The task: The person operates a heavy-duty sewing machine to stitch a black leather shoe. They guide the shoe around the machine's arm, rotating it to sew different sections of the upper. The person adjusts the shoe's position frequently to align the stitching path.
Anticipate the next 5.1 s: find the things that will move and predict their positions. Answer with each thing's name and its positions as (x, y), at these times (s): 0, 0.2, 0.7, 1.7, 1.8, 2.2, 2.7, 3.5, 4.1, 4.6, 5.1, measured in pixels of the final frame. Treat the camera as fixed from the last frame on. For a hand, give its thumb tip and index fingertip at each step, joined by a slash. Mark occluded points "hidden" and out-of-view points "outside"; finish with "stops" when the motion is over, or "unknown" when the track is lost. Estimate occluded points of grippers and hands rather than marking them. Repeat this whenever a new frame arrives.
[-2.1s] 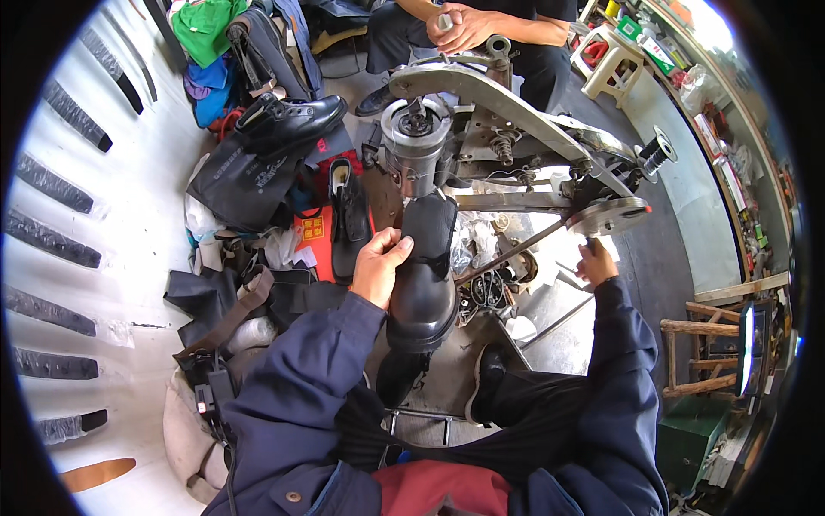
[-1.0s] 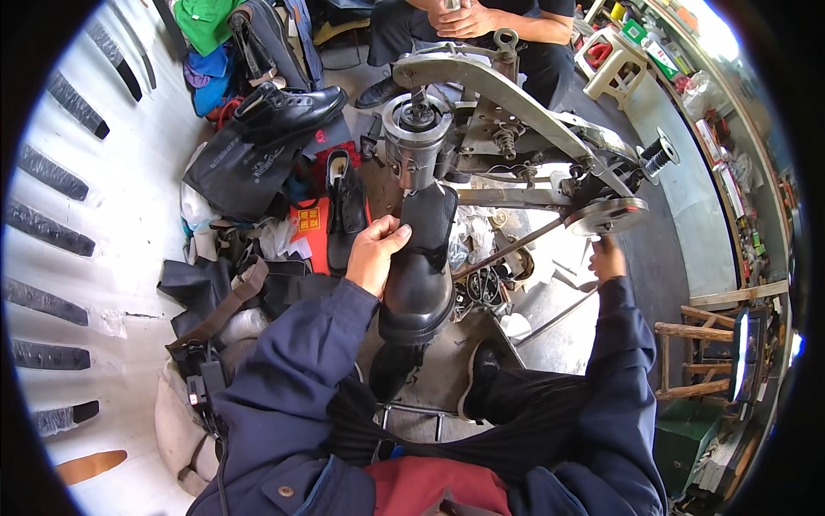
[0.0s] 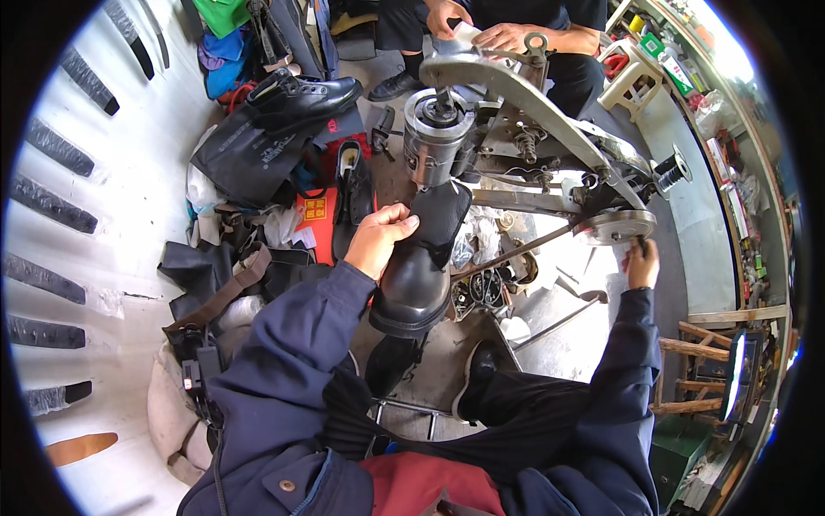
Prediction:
black leather shoe: (420, 258) (417, 257) (408, 253) (410, 251) (409, 250) (412, 249) (410, 247) (408, 244) (406, 242) stops
left hand: (415, 220)/(413, 225) (416, 218)/(413, 223) (414, 215)/(411, 220) (414, 212)/(410, 216) (416, 212)/(411, 217) (419, 208)/(415, 214) (420, 208)/(425, 208) (421, 204)/(416, 211) (420, 200)/(416, 209) (417, 202)/(416, 203) (418, 198)/(417, 199)
right hand: (632, 236)/(629, 237) (574, 249)/(574, 252) (591, 250)/(592, 249) (636, 237)/(635, 243) (597, 248)/(597, 248) (643, 231)/(640, 240) (646, 230)/(643, 239) (576, 246)/(574, 248) (600, 238)/(595, 243) (584, 244)/(577, 244) (571, 251)/(570, 252)

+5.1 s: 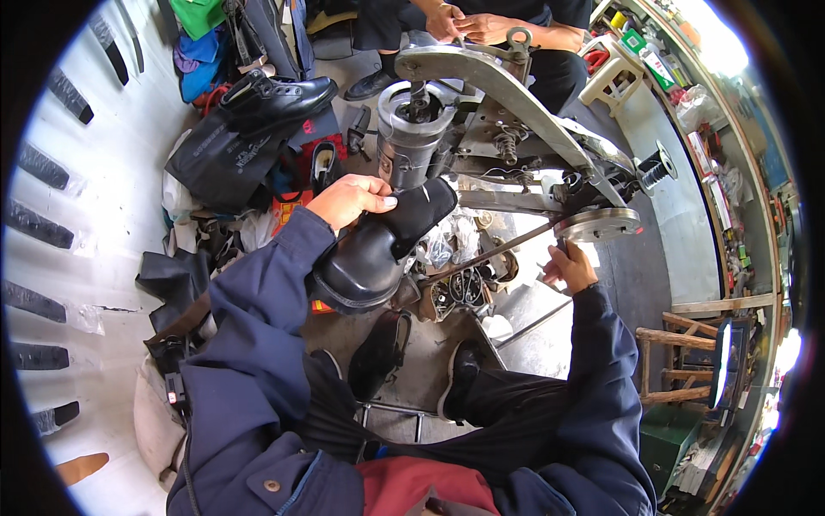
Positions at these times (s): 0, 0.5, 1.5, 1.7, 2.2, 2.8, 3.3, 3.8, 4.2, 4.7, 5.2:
left hand: (395, 201)/(393, 200) (392, 206)/(386, 202) (392, 207)/(397, 198) (395, 217)/(398, 201) (363, 252)/(354, 222) (360, 252)/(337, 227) (353, 259)/(326, 232) (350, 257)/(324, 230) (351, 259)/(326, 233) (348, 258)/(324, 230) (336, 256)/(317, 225)
right hand: (552, 248)/(551, 249) (579, 248)/(580, 244) (414, 228)/(433, 229) (401, 228)/(417, 235) (407, 220)/(412, 216) (410, 219)/(410, 216) (464, 211)/(472, 192) (437, 192)/(443, 188) (436, 197)/(445, 196) (435, 201)/(444, 203) (575, 252)/(593, 254)

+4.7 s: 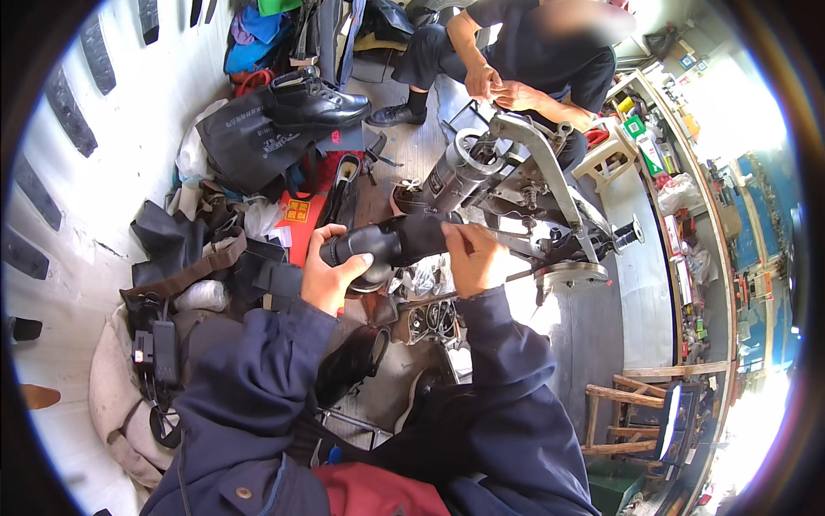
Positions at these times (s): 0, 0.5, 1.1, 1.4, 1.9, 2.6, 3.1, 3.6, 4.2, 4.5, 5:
right hand: (451, 228)/(456, 232) (545, 302)/(560, 306) (593, 287)/(591, 293) (538, 287)/(536, 290) (532, 291)/(529, 296) (575, 281)/(572, 284) (550, 284)/(546, 288) (535, 288)/(532, 291) (578, 280)/(574, 283) (543, 296)/(542, 301) (549, 297)/(550, 293)

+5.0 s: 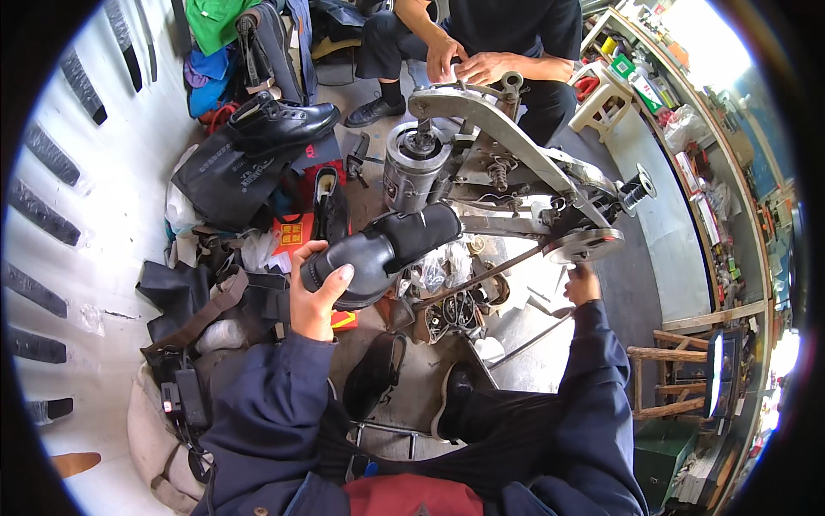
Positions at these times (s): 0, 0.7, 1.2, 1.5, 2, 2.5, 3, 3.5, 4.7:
left hand: (347, 268)/(324, 244) (346, 269)/(323, 243) (346, 263)/(325, 240) (347, 262)/(325, 237) (347, 259)/(328, 236) (345, 252)/(327, 231) (344, 258)/(328, 236) (342, 257)/(323, 232) (336, 255)/(320, 228)
right hand: (568, 268)/(569, 263) (546, 261)/(543, 258) (546, 264)/(545, 266) (610, 247)/(609, 250) (546, 275)/(566, 284) (443, 220)/(452, 252) (447, 228)/(464, 245) (482, 196)/(479, 201) (471, 180)/(462, 184)

